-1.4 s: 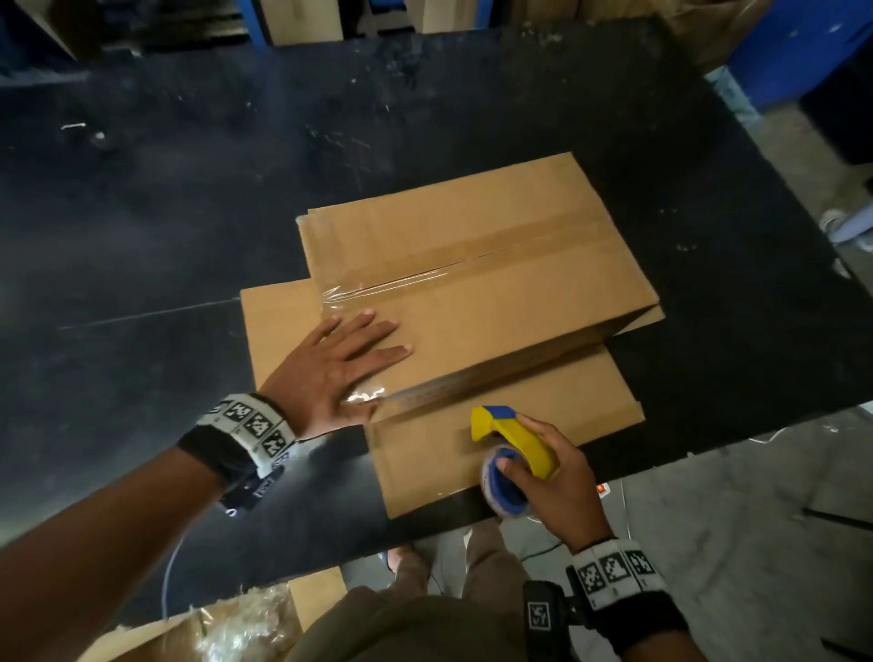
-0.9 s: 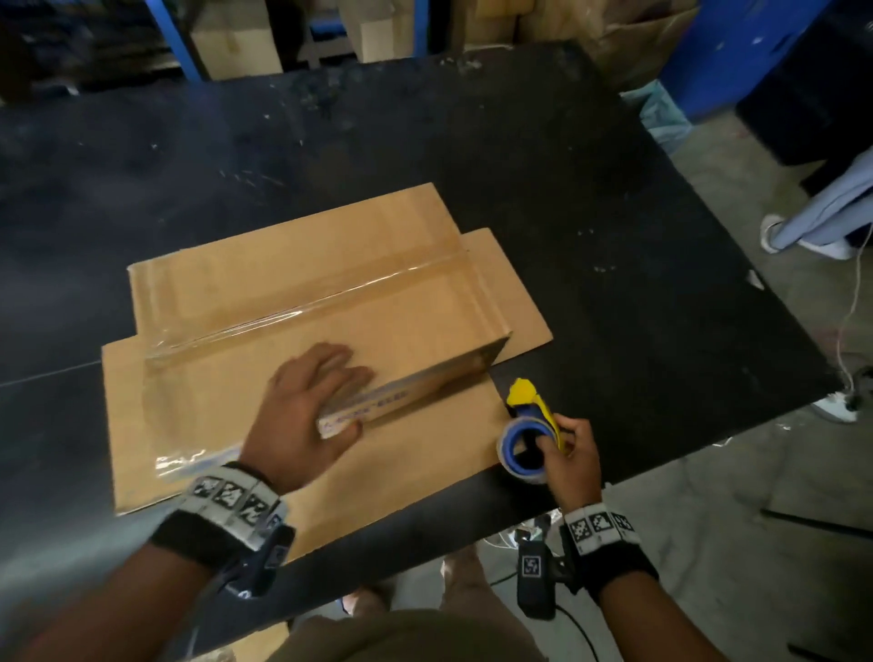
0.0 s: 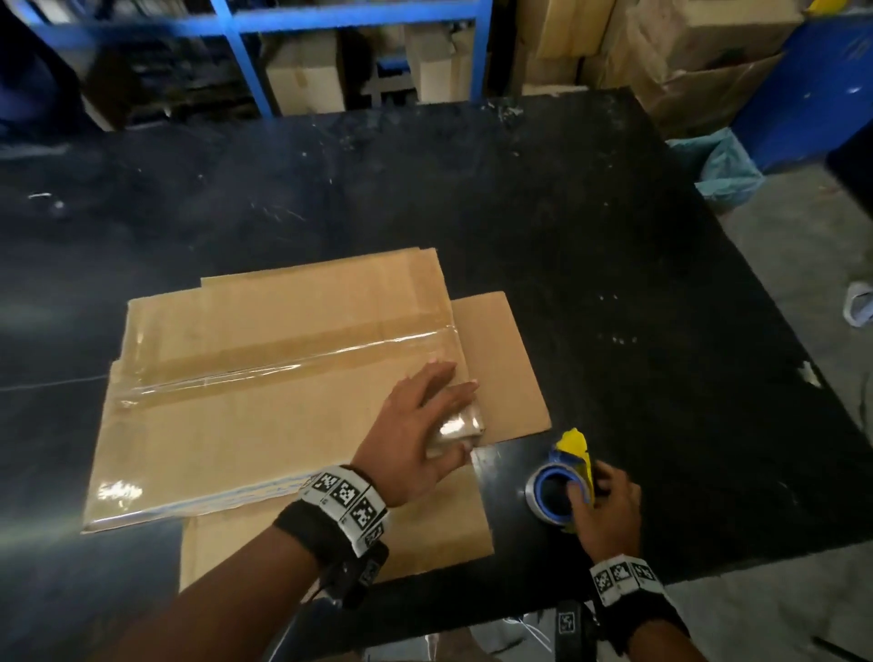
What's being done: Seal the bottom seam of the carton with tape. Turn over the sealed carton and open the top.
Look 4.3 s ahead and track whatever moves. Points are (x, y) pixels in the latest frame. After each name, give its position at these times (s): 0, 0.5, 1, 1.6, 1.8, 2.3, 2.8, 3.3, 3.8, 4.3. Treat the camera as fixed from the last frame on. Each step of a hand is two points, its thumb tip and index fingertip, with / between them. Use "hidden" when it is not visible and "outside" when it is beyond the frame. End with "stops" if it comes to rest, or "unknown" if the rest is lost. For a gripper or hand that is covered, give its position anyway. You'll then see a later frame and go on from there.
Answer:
brown cardboard carton: (293, 389) (292, 395) (302, 384) (243, 298) (170, 197) (238, 315) (220, 314) (253, 310) (242, 264) (261, 291)
yellow and blue tape dispenser: (561, 482) (493, 481) (493, 481) (493, 481) (493, 481) (493, 481) (493, 481) (493, 481) (493, 481) hidden
left hand: (468, 447)/(472, 383) (173, 353)/(161, 316) (229, 324)/(184, 283) (111, 203)/(31, 133) outside (115, 374)/(81, 336) (64, 331)/(13, 272) (126, 299)/(86, 233) (129, 292)/(61, 200) (131, 372)/outside
right hand: (567, 491)/(592, 471) (411, 314)/(436, 266) (334, 297)/(388, 247) (292, 183)/(359, 97) (272, 128)/(334, 6) (348, 333)/(392, 284) (342, 294)/(390, 216) (332, 257)/(390, 196) (339, 253)/(389, 172) (388, 323)/(462, 230)

